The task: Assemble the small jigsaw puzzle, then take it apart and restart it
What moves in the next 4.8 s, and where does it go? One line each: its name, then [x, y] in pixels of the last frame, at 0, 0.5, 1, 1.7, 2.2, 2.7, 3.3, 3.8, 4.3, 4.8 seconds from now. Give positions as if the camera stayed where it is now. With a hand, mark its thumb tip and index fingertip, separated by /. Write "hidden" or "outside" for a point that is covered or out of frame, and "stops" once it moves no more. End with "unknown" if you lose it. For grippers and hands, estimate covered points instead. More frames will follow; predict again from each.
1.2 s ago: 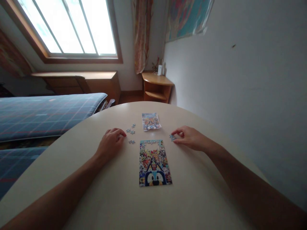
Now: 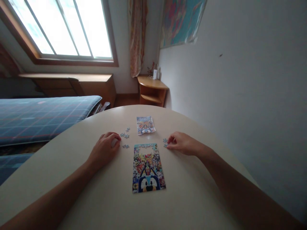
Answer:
partly assembled cartoon jigsaw puzzle: [148, 167] [148, 167] [148, 167] [148, 167] [148, 167] [148, 167] [152, 174] stops
small jigsaw piece: [166, 146] [166, 146] [166, 146] [166, 147] [166, 147] [155, 145] [145, 153] stops
left hand: [118, 142]/[120, 141] [118, 142]/[120, 141] [120, 141]/[122, 133] [120, 141]/[121, 137] [121, 143]/[122, 137] [125, 144]/[126, 137] [144, 173]/[145, 152] stops
right hand: [167, 147]/[168, 146] [166, 142]/[166, 138] [167, 141]/[169, 143] [168, 149]/[167, 146] [170, 150]/[167, 147] [157, 146]/[156, 146] [147, 153]/[145, 152] [147, 156]/[146, 154] stops

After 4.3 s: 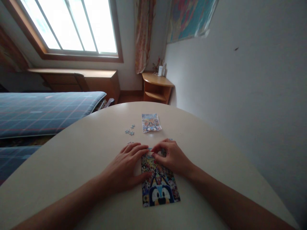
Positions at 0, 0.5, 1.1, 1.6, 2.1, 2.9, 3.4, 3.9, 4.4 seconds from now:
small jigsaw piece: [171, 140] [171, 140] [171, 140] [171, 140] [171, 140] [158, 151] [155, 154] [153, 154] [153, 156]
left hand: [149, 174]/[151, 151] [149, 174]/[151, 152] [147, 171]/[153, 158] [139, 157]/[143, 152] [134, 149]/[136, 143] [147, 175]/[156, 169] [146, 172]/[154, 170] stops
right hand: [153, 155]/[151, 152] [152, 155]/[151, 154] [172, 133]/[168, 133] [174, 136]/[173, 137] [172, 143]/[172, 140] [159, 151]/[156, 148] [157, 155]/[154, 153] [155, 157]/[152, 154] [154, 156]/[151, 154]

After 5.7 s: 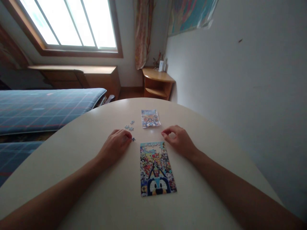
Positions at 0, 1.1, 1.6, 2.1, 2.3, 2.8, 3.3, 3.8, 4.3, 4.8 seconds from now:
small jigsaw piece: [133, 139] [157, 139] [156, 142] [154, 146] stops
left hand: [130, 139]/[130, 139] [147, 181]/[157, 167] [145, 176]/[157, 163] stops
right hand: [164, 134]/[162, 135] [161, 138]/[159, 137] [161, 142]/[157, 140] [159, 147]/[155, 147] [159, 147]/[155, 147] [159, 148]/[154, 148] [157, 149]/[155, 147] [159, 139]/[157, 138] [158, 144]/[157, 143] [156, 148]/[156, 147]

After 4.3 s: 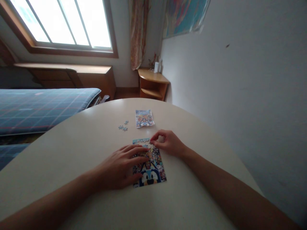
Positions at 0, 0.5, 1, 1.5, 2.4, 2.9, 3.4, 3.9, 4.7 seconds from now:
partly assembled cartoon jigsaw puzzle: [148, 161] [148, 161] [148, 161] [148, 161] [148, 162] [148, 173] stops
small jigsaw piece: [126, 122] [126, 122] [126, 122] [126, 122] [129, 124] [128, 135] [128, 138] [129, 138] [131, 140]
right hand: [151, 143]/[151, 141] [149, 146]/[150, 146] [151, 141]/[150, 140] [149, 145]/[148, 138] [151, 140]/[148, 137] [149, 150]/[146, 147] stops

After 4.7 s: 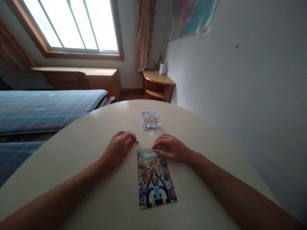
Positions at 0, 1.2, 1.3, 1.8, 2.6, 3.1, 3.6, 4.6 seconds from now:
small jigsaw piece: [137, 142] [149, 151] stops
left hand: [133, 141]/[135, 141] [145, 153]/[146, 152] [146, 154]/[146, 153] [146, 154]/[145, 154] [144, 154]/[144, 152] [146, 154]/[149, 150] [143, 150]/[145, 149] [143, 153]/[145, 153]
right hand: [156, 152]/[153, 150] [151, 153]/[146, 147] [151, 152]/[144, 146] [151, 156]/[142, 144] [150, 157]/[142, 145] [149, 158]/[152, 150] [151, 153]/[151, 154] [152, 153]/[150, 152]

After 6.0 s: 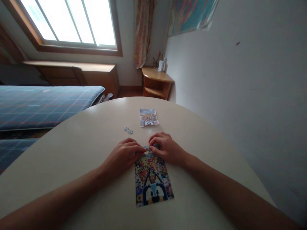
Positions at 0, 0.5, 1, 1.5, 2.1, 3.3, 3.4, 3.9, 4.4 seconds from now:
right hand: [150, 148]/[150, 148] [149, 148]/[149, 148] [149, 148]/[149, 148] [152, 153]/[151, 149] [152, 154]/[151, 151] [147, 154]/[146, 152] [148, 152]/[146, 151] [147, 155]/[147, 153] [149, 152]/[145, 150]

